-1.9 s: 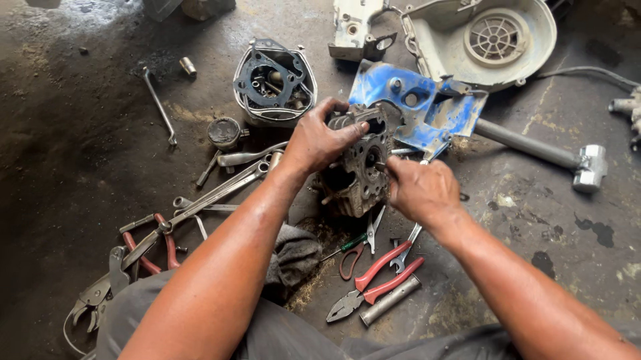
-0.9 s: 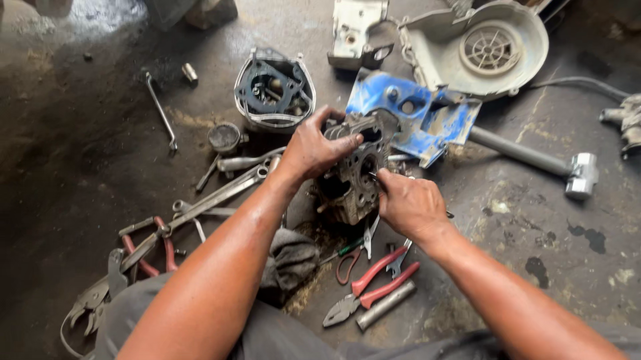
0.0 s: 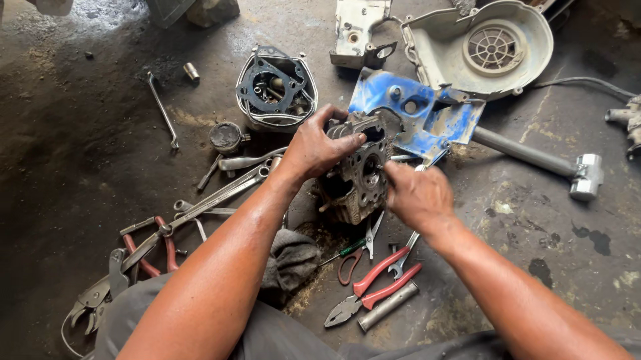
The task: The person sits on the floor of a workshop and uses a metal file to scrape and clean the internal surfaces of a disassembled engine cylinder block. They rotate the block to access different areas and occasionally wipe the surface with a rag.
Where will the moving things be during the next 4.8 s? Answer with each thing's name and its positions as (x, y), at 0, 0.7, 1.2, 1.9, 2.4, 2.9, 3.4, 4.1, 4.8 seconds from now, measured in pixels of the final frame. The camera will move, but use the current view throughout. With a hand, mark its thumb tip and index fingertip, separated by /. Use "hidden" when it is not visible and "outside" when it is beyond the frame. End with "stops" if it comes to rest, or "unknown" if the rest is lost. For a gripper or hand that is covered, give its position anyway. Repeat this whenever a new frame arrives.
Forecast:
flat serrated metal scraping blade: (384, 170) (382, 167) (380, 171) (382, 162) (387, 162) (385, 168) (384, 175) (393, 174) (387, 185)
right hand: (391, 182)/(390, 176) (390, 177)/(384, 170) (384, 178)/(382, 174) (381, 167)/(388, 164) (387, 167)/(395, 169) (381, 174)/(392, 175) (384, 174)/(388, 179) (397, 176)/(394, 172) (382, 184)/(387, 187)

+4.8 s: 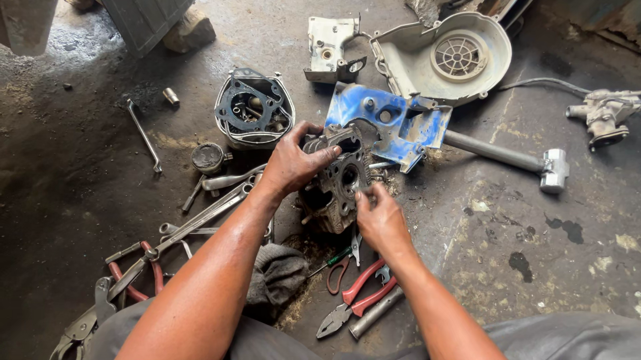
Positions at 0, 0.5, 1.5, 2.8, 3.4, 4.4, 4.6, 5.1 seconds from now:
flat serrated metal scraping blade: (365, 194) (366, 197) (368, 195) (365, 189) (367, 184) (402, 165) (410, 161) (377, 181)
left hand: (337, 153)/(322, 136) (340, 154)/(323, 133) (340, 152)/(324, 132) (341, 153)/(325, 132) (337, 151)/(323, 132) (328, 158)/(306, 152) (314, 158)/(306, 172) (320, 154)/(297, 150)
right hand: (359, 194)/(365, 196) (358, 194)/(364, 197) (361, 194)/(365, 197) (360, 187)/(364, 191) (363, 186)/(368, 185) (383, 167)/(374, 182) (394, 166)/(387, 177) (368, 187)/(374, 176)

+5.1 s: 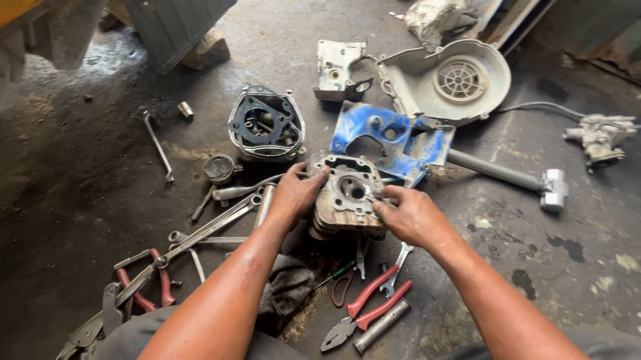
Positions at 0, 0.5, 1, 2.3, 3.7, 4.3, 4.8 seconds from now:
flat serrated metal scraping blade: (384, 198) (372, 190) (358, 178) hidden (343, 288) stops
small silver open-end wrench: (398, 267) (398, 267) (398, 267) (409, 236) (378, 172) (380, 187) (385, 187)
right hand: (375, 203)/(381, 193) (370, 195)/(372, 187) (351, 181)/(353, 172) (413, 239)/(417, 243) (394, 197)/(382, 180) (395, 195)/(383, 176) (401, 198)/(383, 178)

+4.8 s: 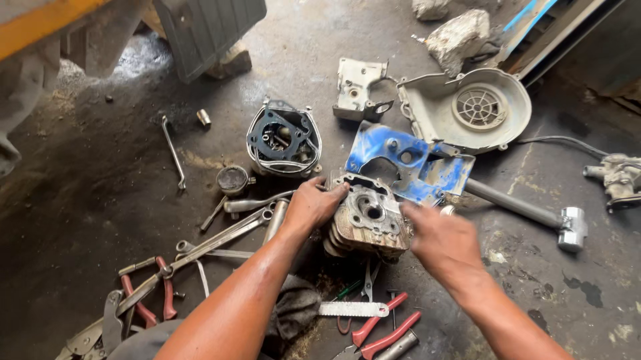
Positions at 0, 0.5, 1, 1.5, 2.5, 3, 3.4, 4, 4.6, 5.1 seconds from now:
finned metal engine cylinder block: (368, 218) (371, 217) (368, 217) (370, 216) (368, 216) (369, 215) (368, 216) (377, 231) (357, 238) (364, 242)
flat serrated metal scraping blade: (354, 309) (354, 309) (354, 309) (354, 309) (354, 309) (354, 309) (354, 309) (392, 279) (439, 243) (421, 214)
small silver open-end wrench: (406, 208) (407, 194) (410, 185) (404, 190) (411, 201) (445, 240) (431, 311) (408, 315) (387, 319) (387, 319)
left hand: (348, 186)/(320, 179) (349, 186)/(322, 176) (347, 186)/(320, 178) (348, 184)/(323, 176) (340, 178)/(324, 177) (348, 184)/(320, 176) (349, 184)/(318, 178) (362, 204)/(346, 174) (349, 199)/(340, 181) (366, 191)/(349, 177)
right hand: (422, 221)/(404, 199) (423, 220)/(404, 200) (423, 217)/(411, 204) (421, 216)/(407, 204) (412, 209)/(400, 191) (460, 248)/(451, 239) (451, 304)/(448, 305) (342, 319)/(333, 304) (435, 255)/(424, 235) (406, 231)/(389, 215)

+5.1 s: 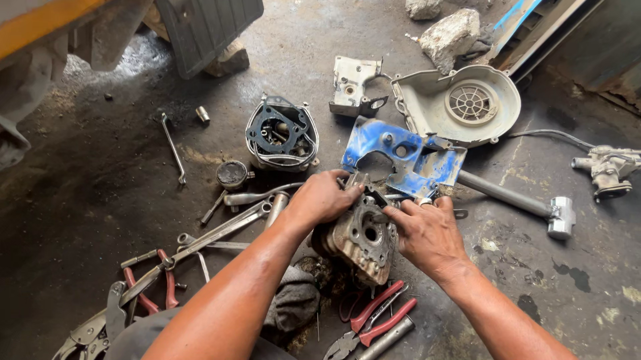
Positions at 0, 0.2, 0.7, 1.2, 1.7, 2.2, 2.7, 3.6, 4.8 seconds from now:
flat serrated metal scraping blade: (416, 208) (388, 235) (421, 219) (396, 218) (389, 235) (389, 236) (479, 280) hidden hidden
small silver open-end wrench: (384, 308) (384, 308) (384, 308) (384, 308) (384, 308) (384, 308) (384, 308) (421, 240) (408, 241)
left hand: (363, 186)/(346, 173) (363, 195)/(352, 183) (370, 197)/(355, 181) (371, 195)/(356, 179) (375, 197)/(360, 180) (374, 194)/(359, 178) (371, 192)/(358, 177) stops
right hand: (401, 224)/(385, 209) (399, 235)/(387, 226) (412, 233)/(389, 221) (409, 241)/(391, 221) (393, 238)/(392, 228) (390, 248)/(394, 246) (401, 307)/(390, 293) (436, 244)/(441, 244) (420, 246)/(414, 234)

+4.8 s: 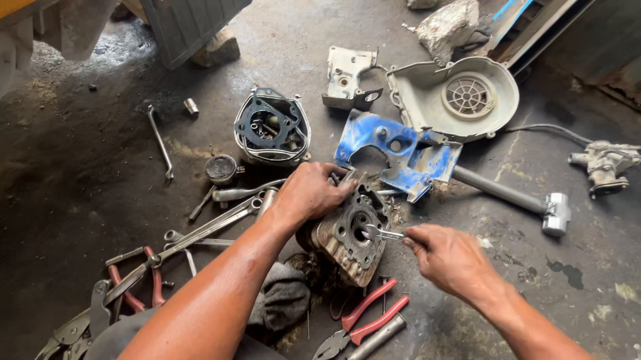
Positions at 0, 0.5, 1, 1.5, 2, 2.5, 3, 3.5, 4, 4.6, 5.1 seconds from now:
finned metal engine cylinder block: (351, 234) (348, 234) (349, 234) (350, 234) (349, 234) (350, 232) (351, 234) (351, 230) (351, 234) (357, 225) (352, 215)
small silver open-end wrench: (397, 236) (397, 226) (400, 226) (393, 237) (397, 219) (397, 223) (398, 224) (397, 218) (398, 225) (406, 219) (405, 222)
left hand: (354, 183)/(343, 174) (352, 184)/(340, 174) (355, 184)/(341, 172) (356, 184)/(343, 172) (354, 185)/(342, 173) (356, 182)/(343, 171) (357, 181)/(346, 171) (358, 181)/(341, 168) (357, 184)/(346, 172) (346, 225)/(293, 174) (348, 178)/(305, 167)
right hand: (409, 241)/(403, 228) (410, 232)/(407, 224) (405, 227)/(405, 218) (401, 241)/(396, 230) (414, 229)/(402, 217) (414, 231)/(404, 224) (411, 229)/(398, 218) (412, 229)/(403, 216) (409, 232)/(402, 225) (402, 227)/(398, 212) (402, 224)/(402, 230)

